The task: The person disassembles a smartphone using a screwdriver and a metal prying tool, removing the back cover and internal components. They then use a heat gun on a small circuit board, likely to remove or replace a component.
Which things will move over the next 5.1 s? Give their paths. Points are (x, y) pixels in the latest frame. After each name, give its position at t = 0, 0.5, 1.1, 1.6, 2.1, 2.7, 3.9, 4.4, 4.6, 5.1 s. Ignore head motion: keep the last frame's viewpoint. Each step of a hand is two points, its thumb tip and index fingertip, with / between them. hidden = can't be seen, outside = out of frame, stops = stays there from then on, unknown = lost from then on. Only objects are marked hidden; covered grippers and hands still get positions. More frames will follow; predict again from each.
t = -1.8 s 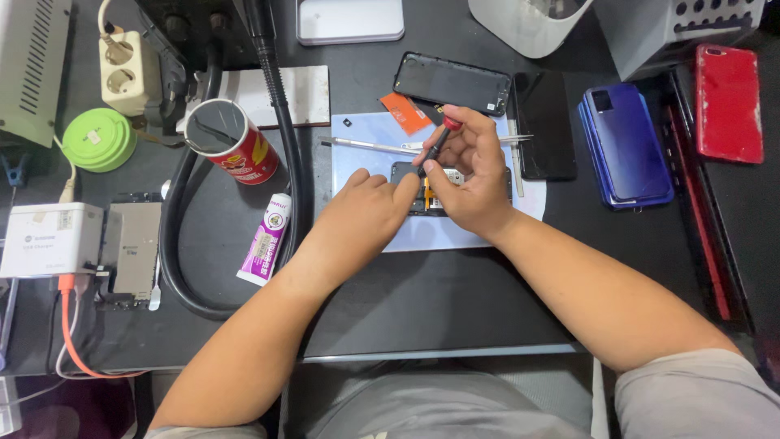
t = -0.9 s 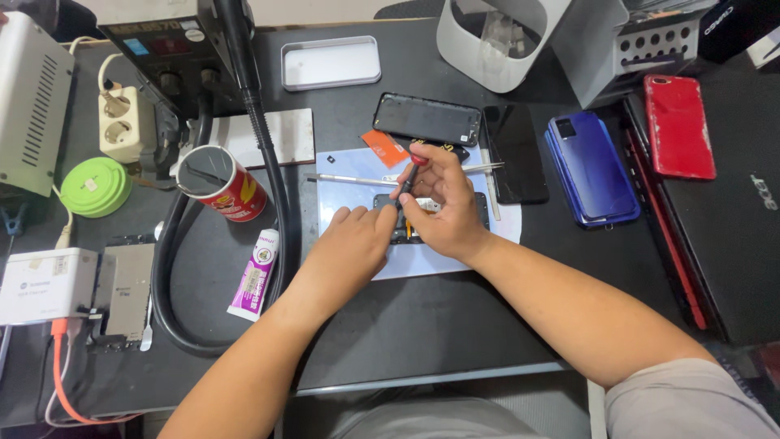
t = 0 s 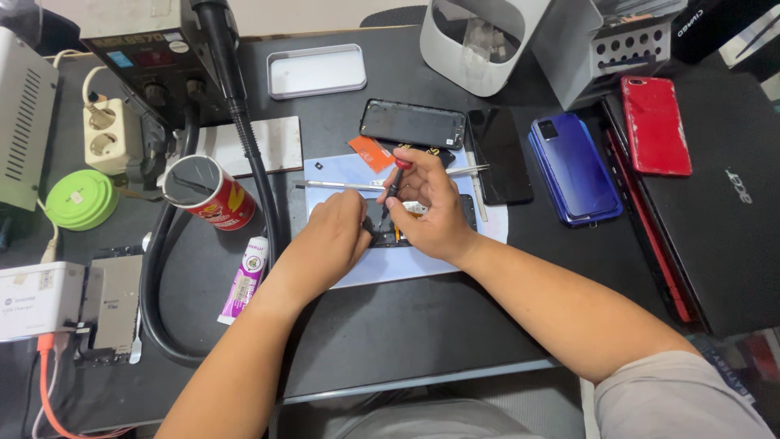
opened smartphone with exposed battery: (408, 226) (414, 225) (410, 230) (410, 226) (421, 225) (411, 237) (315, 185) (319, 194) (322, 193) (329, 195)
black screwdriver with red cap: (392, 188) (394, 183) (393, 182) (397, 179) (424, 143) (408, 184) (406, 168) (373, 207) stops
small black motherboard cover: (379, 224) (381, 224) (381, 229) (380, 226) (382, 227) (373, 230) (301, 139) (303, 152) (308, 149) (317, 151)
left hand: (362, 233)/(358, 218) (363, 226)/(363, 214) (374, 223)/(367, 206) (384, 239)/(370, 199) (398, 256)/(380, 203) (379, 269)/(361, 202) (304, 172)/(315, 159) (311, 178)/(313, 163) (315, 179)/(313, 163) (325, 182)/(318, 160)
right hand: (389, 202)/(395, 156) (388, 200)/(397, 151) (385, 196)/(409, 144) (389, 195)/(413, 145) (418, 151)/(433, 133) (409, 194)/(402, 180) (410, 180)/(406, 166) (391, 297)/(397, 270) unknown

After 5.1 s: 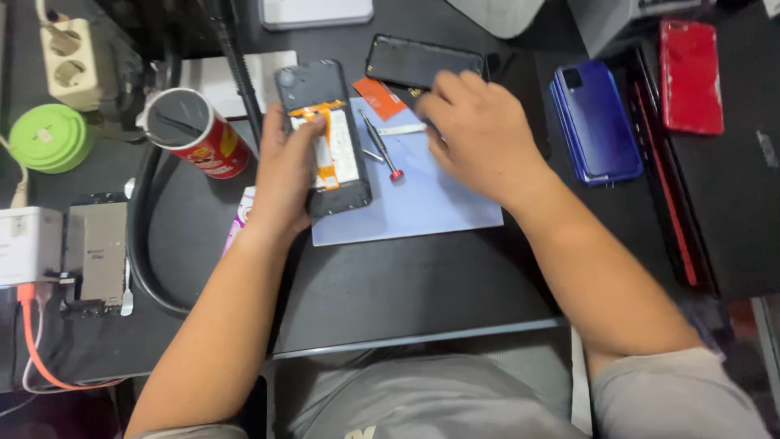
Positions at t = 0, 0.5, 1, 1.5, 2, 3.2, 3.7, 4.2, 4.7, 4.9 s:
opened smartphone with exposed battery: (324, 138) (331, 149) (336, 148) (357, 169) (358, 168) (362, 174) (363, 176) (364, 183) stops
long flat metal prying tool: (408, 129) (401, 127) (502, 49) (478, 68) (489, 73) (507, 93) (508, 80) (498, 65) (480, 75) (494, 71)
small black motherboard cover: (311, 84) (305, 98) (312, 97) (343, 121) (349, 121) (353, 130) (363, 137) (369, 144) (363, 206) (366, 294)
left hand: (320, 122)/(311, 96) (329, 127)/(320, 103) (354, 141)/(326, 97) (377, 168)/(364, 111) (378, 169)/(363, 113) (390, 176)/(374, 129) (394, 183)/(372, 143) (394, 190)/(375, 151) (396, 191)/(378, 150) (391, 170)/(372, 139)
right hand: (419, 138)/(418, 119) (413, 134)/(416, 124) (485, 66)/(494, 45) (473, 66)/(470, 53) (465, 80)/(466, 64) (451, 97)/(464, 76) (441, 109)/(455, 96) (443, 107)/(452, 92) (443, 105)/(448, 95) (444, 97)/(453, 83)

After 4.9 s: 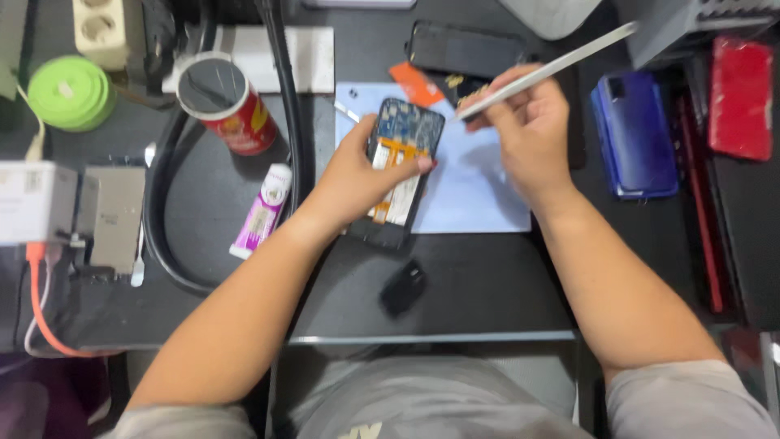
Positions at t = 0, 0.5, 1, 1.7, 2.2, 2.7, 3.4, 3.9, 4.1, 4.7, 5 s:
opened smartphone with exposed battery: (396, 174) (367, 146) (364, 143) (373, 147) (366, 140) (340, 119) (348, 116) (428, 110) (451, 110) (416, 224) (422, 218)
black screwdriver with red cap: (410, 158) (410, 158) (410, 158) (410, 158) (410, 158) (410, 158) (410, 158) (410, 158) (410, 158) (421, 147) (379, 99)
long flat metal prying tool: (545, 72) (478, 168) (417, 255) (464, 115) (463, 86) (455, 87) (451, 102) (458, 104) (460, 104) (467, 106) (467, 106)
small black motherboard cover: (403, 288) (403, 288) (420, 203) (436, 124) stops
slim silver pen-shaped tool: (349, 111) (349, 111) (349, 111) (349, 111) (349, 111) (349, 111) (349, 111) (349, 111) (349, 111) (319, 148) (324, 158)
left hand: (426, 162)/(407, 129) (392, 131)/(370, 104) (388, 129)/(366, 103) (399, 136)/(380, 105) (384, 121)/(369, 97) (329, 96)/(330, 77) (339, 103)/(337, 76) (389, 146)/(396, 97) (393, 170)/(411, 124) (412, 151)/(417, 138) (389, 113)/(391, 94)
right hand: (488, 93)/(500, 80) (460, 225)/(451, 204) (436, 262)/(422, 250) (455, 120)/(462, 98) (479, 100)/(476, 87) (472, 103)/(468, 90) (440, 134)/(453, 85) (429, 177)/(460, 80) (438, 168)/(472, 73) (443, 252)/(406, 187) (449, 248)/(411, 188)

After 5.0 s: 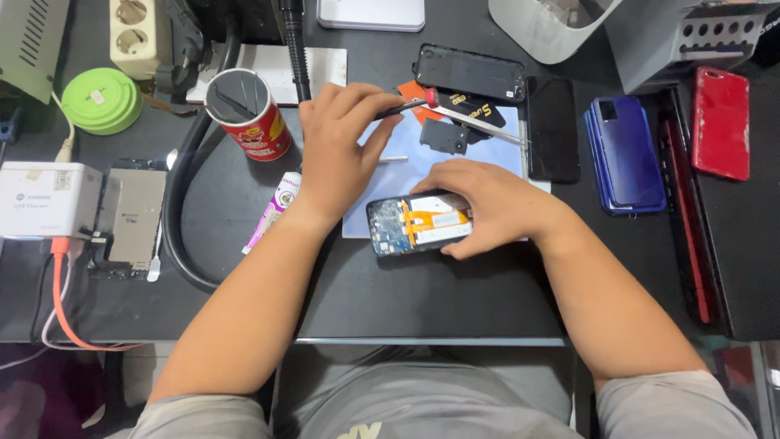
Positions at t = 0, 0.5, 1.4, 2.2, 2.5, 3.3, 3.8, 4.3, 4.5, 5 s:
opened smartphone with exposed battery: (428, 222) (412, 196) (424, 200) (419, 189) stops
black screwdriver with red cap: (397, 109) (408, 117) (459, 156) (498, 137) (501, 143) (504, 153) (491, 166) (519, 149) (518, 149) (528, 140)
left hand: (399, 125)/(402, 107) (405, 130)/(407, 111) (437, 176)/(437, 157) (433, 224)/(430, 166) (429, 222)/(427, 166) (430, 223)/(428, 167) (429, 223)/(427, 167) (429, 222)/(428, 167) (429, 223)/(429, 167) (424, 224)/(438, 156)
right hand: (451, 252)/(417, 195) (427, 231)/(403, 171) (427, 186)/(432, 130) (460, 148)/(507, 97) (462, 150)/(506, 110) (464, 155)/(501, 131) (451, 165)/(489, 146) (480, 142)/(519, 131) (482, 138)/(521, 128) (492, 127)/(537, 121)

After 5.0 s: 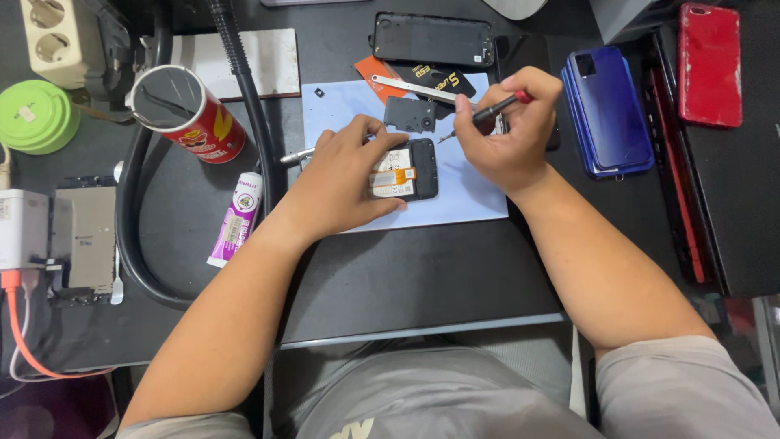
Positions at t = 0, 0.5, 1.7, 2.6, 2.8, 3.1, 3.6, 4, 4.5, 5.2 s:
opened smartphone with exposed battery: (383, 173) (381, 170) (382, 169) (385, 171) (390, 187) (388, 191) (386, 190) (388, 197) (378, 198) (378, 198)
black screwdriver with red cap: (486, 115) (491, 122) (492, 121) (492, 121) (486, 117) (469, 97) (461, 85) (461, 95) (463, 95) (431, 108)
left hand: (398, 212)/(403, 137) (398, 210)/(407, 138) (397, 210)/(400, 133) (399, 211)/(401, 136) (407, 221)/(408, 149) (408, 226)/(410, 155) (408, 228)/(408, 164) (407, 236)/(402, 171) (364, 158)/(366, 133) (341, 143)/(350, 125)
right hand: (460, 99)/(505, 87) (468, 104)/(514, 102) (465, 103)/(511, 102) (464, 104)/(511, 101) (462, 98)/(507, 92) (442, 98)/(494, 53) (441, 96)/(477, 56) (447, 90)/(477, 58) (444, 90)/(471, 66) (430, 119)/(460, 86)

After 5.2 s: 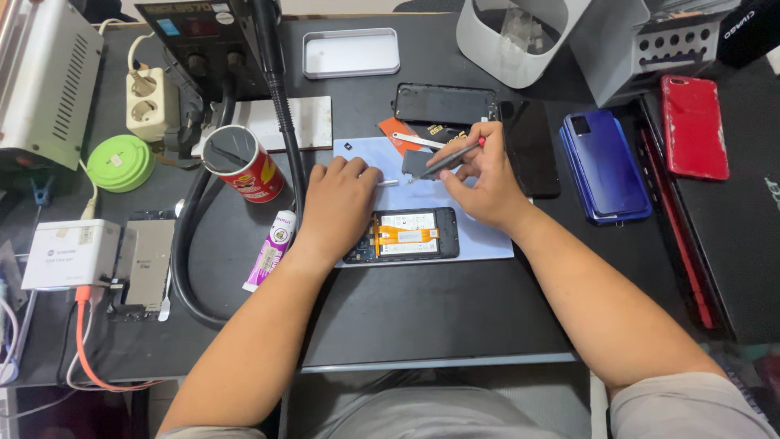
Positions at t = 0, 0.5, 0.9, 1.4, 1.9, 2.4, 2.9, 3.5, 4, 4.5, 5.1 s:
black screwdriver with red cap: (445, 162) (442, 169) (443, 169) (441, 170) (442, 171) (445, 170) (451, 176) (432, 179) (434, 194) (437, 194) (440, 182)
left hand: (369, 190)/(376, 175) (400, 198)/(393, 193) (400, 195)/(396, 196) (402, 201)/(401, 193) (402, 197)/(396, 194) (404, 199)/(399, 196) (378, 197)/(377, 174) (374, 191)/(373, 181) (356, 189)/(362, 178) (372, 181)/(381, 168) (394, 193)/(401, 181)
right hand: (444, 171)/(469, 144) (440, 176)/(468, 153) (440, 176)/(469, 154) (438, 178)/(468, 158) (441, 176)/(472, 157) (441, 176)/(474, 157) (447, 162)/(462, 151) (431, 188)/(441, 172) (429, 205)/(430, 194) (427, 205)/(426, 195) (427, 190)/(430, 177)

